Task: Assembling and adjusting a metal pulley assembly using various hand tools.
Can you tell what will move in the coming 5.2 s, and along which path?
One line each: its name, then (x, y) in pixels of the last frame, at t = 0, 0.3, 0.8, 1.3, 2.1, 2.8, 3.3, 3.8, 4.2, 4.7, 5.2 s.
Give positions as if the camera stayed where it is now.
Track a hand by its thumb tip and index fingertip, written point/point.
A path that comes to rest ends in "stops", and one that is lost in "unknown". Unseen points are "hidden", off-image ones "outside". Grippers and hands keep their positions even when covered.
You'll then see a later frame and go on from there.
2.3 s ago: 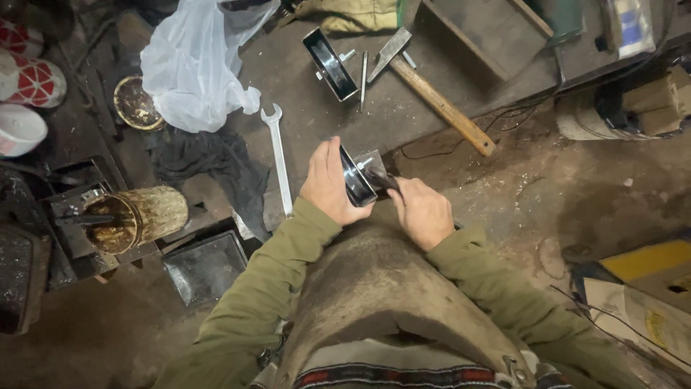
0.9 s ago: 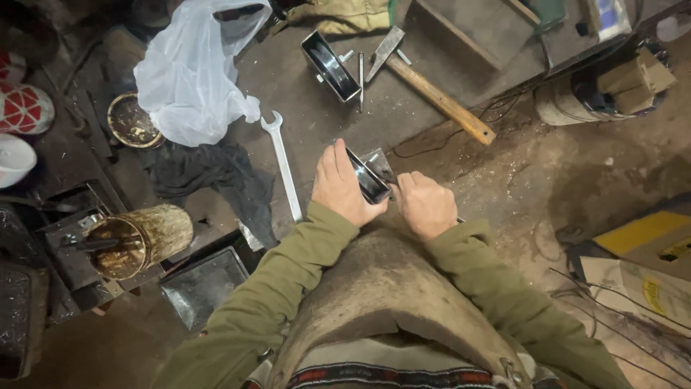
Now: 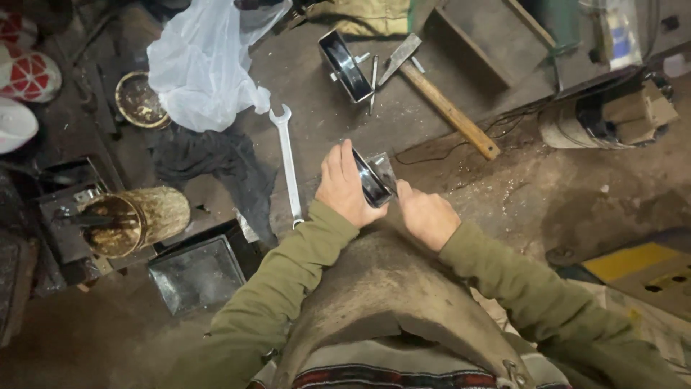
metal pulley in rectangular housing: (370, 180) (367, 180) (368, 182) (383, 195) (387, 194) (391, 193) (395, 191) (392, 191) (391, 194) (384, 202) (383, 196)
dark adjustable wrench: (395, 191) (400, 203) (405, 209) (410, 219) (398, 186) (429, 222) (429, 238) (424, 231) (420, 230) (409, 182) (430, 217)
silver threaded bolt: (378, 162) (375, 163) (377, 165) (394, 182) (405, 187) (404, 182) (407, 182) (406, 181) (406, 184) (400, 194) (397, 185)
small silver hex nut: hidden hidden hidden hidden (385, 193) (400, 184) (397, 182) (397, 186) (397, 190) (396, 195) (393, 186)
left hand: (384, 201)/(345, 141) (385, 203)/(343, 140) (386, 204)/(345, 139) (389, 218)/(377, 151) (391, 223)/(389, 153) (398, 224)/(386, 153) (401, 222)/(386, 150) (401, 222)/(383, 151) (400, 223)/(383, 153) (392, 230)/(382, 159) (392, 226)/(376, 156)
right hand: (405, 201)/(404, 192) (406, 211)/(409, 201) (406, 218)/(416, 213) (409, 225)/(412, 222) (396, 177)/(400, 175) (432, 240)/(429, 238) (432, 263)/(438, 272) (428, 260)/(432, 266) (424, 253)/(427, 253) (409, 176)/(415, 175) (431, 220)/(429, 216)

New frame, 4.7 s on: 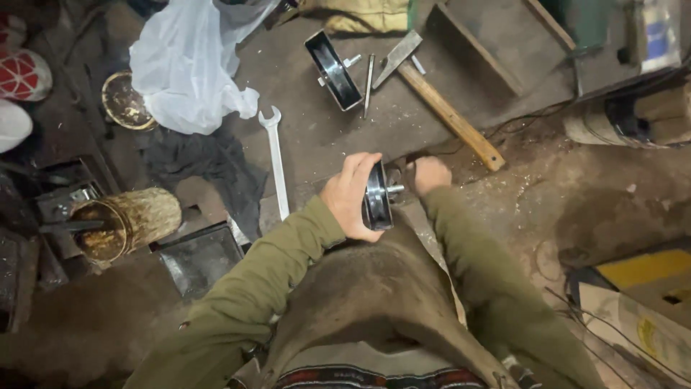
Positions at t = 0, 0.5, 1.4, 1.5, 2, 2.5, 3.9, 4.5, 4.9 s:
metal pulley in rectangular housing: (377, 197) (377, 190) (378, 186) (377, 185) (377, 186) (374, 188) (380, 179) stops
dark adjustable wrench: (409, 175) (427, 212) (414, 233) (414, 231) (409, 212) (410, 187) (402, 123) stops
silver threaded bolt: (394, 189) (392, 180) (393, 176) (393, 174) (392, 175) (388, 178) (363, 183) (395, 170) (392, 172)
small silver hex nut: (390, 190) (387, 181) hidden hidden hidden (385, 180) hidden (392, 171) hidden
left hand: (384, 225)/(377, 152) (385, 221)/(371, 148) (386, 218)/(368, 143) (386, 217)/(368, 142) (386, 217)/(369, 143) (382, 219)/(363, 147) (365, 188)/(359, 175) (359, 182)/(362, 187) (358, 180)/(369, 193)
right hand: (410, 169)/(416, 168) (428, 216)/(426, 211) (421, 266)/(426, 268) (421, 266)/(427, 268) (413, 228)/(422, 220) (407, 179)/(406, 179) (393, 163)/(390, 168) (395, 174)/(394, 162) (394, 175)/(389, 162)

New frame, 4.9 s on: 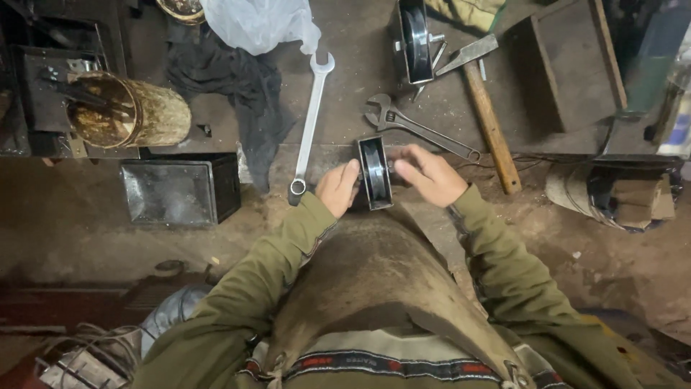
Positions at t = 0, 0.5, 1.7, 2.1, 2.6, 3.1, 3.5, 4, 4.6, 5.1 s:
small silver hex nut: hidden hidden (392, 166) (393, 165) (396, 165) (399, 165) (395, 166) (382, 98) outside outside
left hand: (355, 165)/(360, 181) (356, 163)/(360, 185) (355, 160)/(358, 186) (354, 158)/(359, 183) (355, 159)/(360, 183) (355, 160)/(361, 184) (357, 159)/(364, 182) (356, 157)/(362, 182) (357, 157)/(363, 179) (361, 155)/(379, 156)
right hand: (396, 172)/(393, 158) (393, 176)/(392, 158) (406, 147)/(396, 152) (398, 154)/(398, 156) (401, 161)/(393, 161) (407, 152)/(398, 153) (404, 171)/(400, 155) (406, 152)/(397, 158) (405, 177)/(397, 132) (393, 208)/(389, 125)

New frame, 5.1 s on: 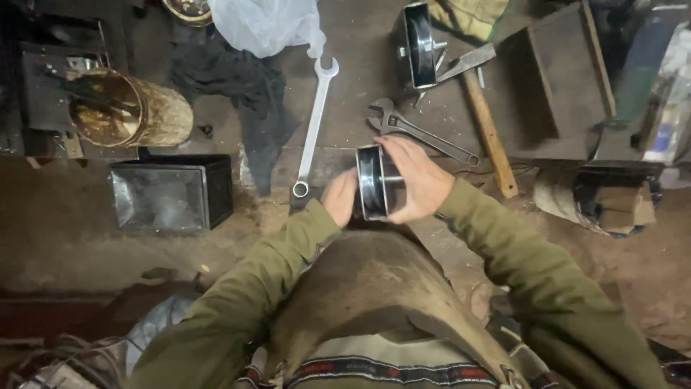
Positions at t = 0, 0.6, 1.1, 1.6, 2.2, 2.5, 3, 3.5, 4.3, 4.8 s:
metal pulley in rectangular housing: (374, 183) (510, 203) (399, 264) (439, 126) hidden hidden hidden hidden hidden hidden
silver threaded bolt: (393, 179) (564, 174) (404, 261) (436, 138) hidden hidden hidden hidden hidden hidden
left hand: (353, 170)/(370, 171) (460, 178)/(487, 113) (418, 194)/(460, 97) (410, 110)/outside unknown
right hand: (386, 217)/(379, 138) (554, 324)/(577, 50) (376, 124)/(354, 126) (516, 199)/(523, 159) unknown

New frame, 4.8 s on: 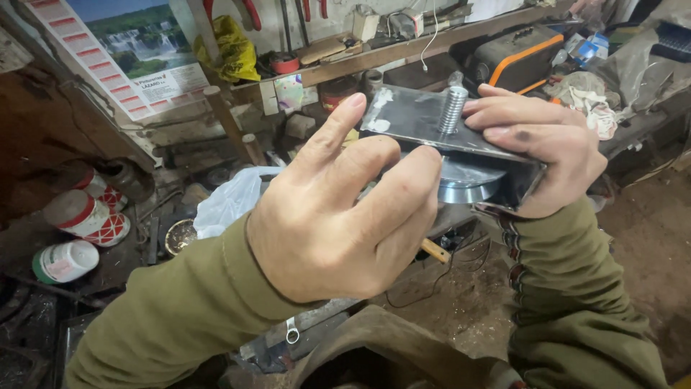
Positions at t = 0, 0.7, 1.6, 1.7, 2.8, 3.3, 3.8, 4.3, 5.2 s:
metal pulley in rectangular housing: (456, 146) (457, 148) (470, 166) (476, 168) (449, 179) (445, 191) (391, 213) (310, 253) (245, 290)
silver threaded bolt: (452, 111) (456, 117) (472, 129) (489, 134) (459, 171) (442, 187) (402, 242) (362, 339) hidden
left hand: (414, 194)/(417, 176) (413, 198)/(420, 182) (417, 222)/(419, 142) (408, 215)/(407, 132) (377, 192)/(389, 174) (371, 218)/(380, 200) (353, 263)/(352, 254) (329, 299)/(324, 293) (307, 344)/(302, 332)
right hand: (485, 143)/(509, 126) (490, 142)/(517, 129) (522, 168)/(528, 150) (534, 172)/(540, 152) (511, 180)/(512, 177) (495, 179)/(503, 177) (427, 189)/(445, 158) (426, 311)/(423, 307) (400, 343)/(411, 320)

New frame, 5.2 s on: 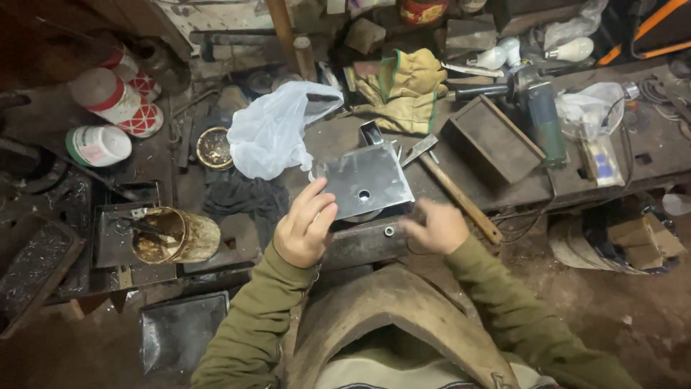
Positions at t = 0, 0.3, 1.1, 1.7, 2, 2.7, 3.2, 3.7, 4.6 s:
metal pulley in rectangular housing: (365, 184) (368, 210) (359, 257) (346, 262) stops
left hand: (326, 210)/(332, 203) (329, 227)/(340, 215) (342, 267)/(338, 244) (317, 273)/(300, 246) (310, 305)/(297, 291) outside outside/(357, 373) (401, 279)/(383, 255) unknown
right hand: (400, 232)/(415, 215) (399, 245)/(395, 171) (384, 269)/(382, 247) (426, 270)/(424, 256) (443, 299)/(447, 283) outside/(472, 382) (497, 384)/(497, 358) (475, 345)/(475, 328) (414, 279)/(411, 272)

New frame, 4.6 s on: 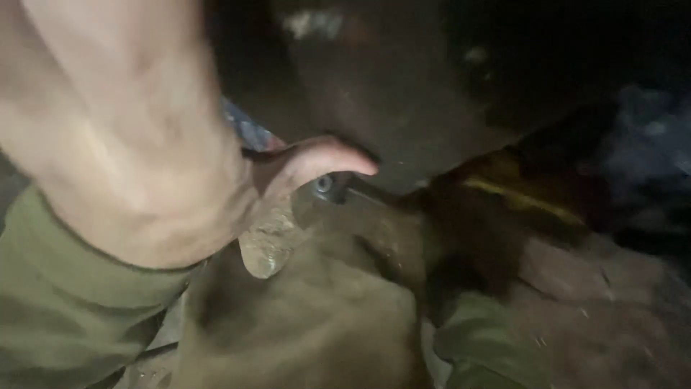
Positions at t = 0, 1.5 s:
right hand: (376, 227)/(379, 218) (335, 237)/(317, 224)

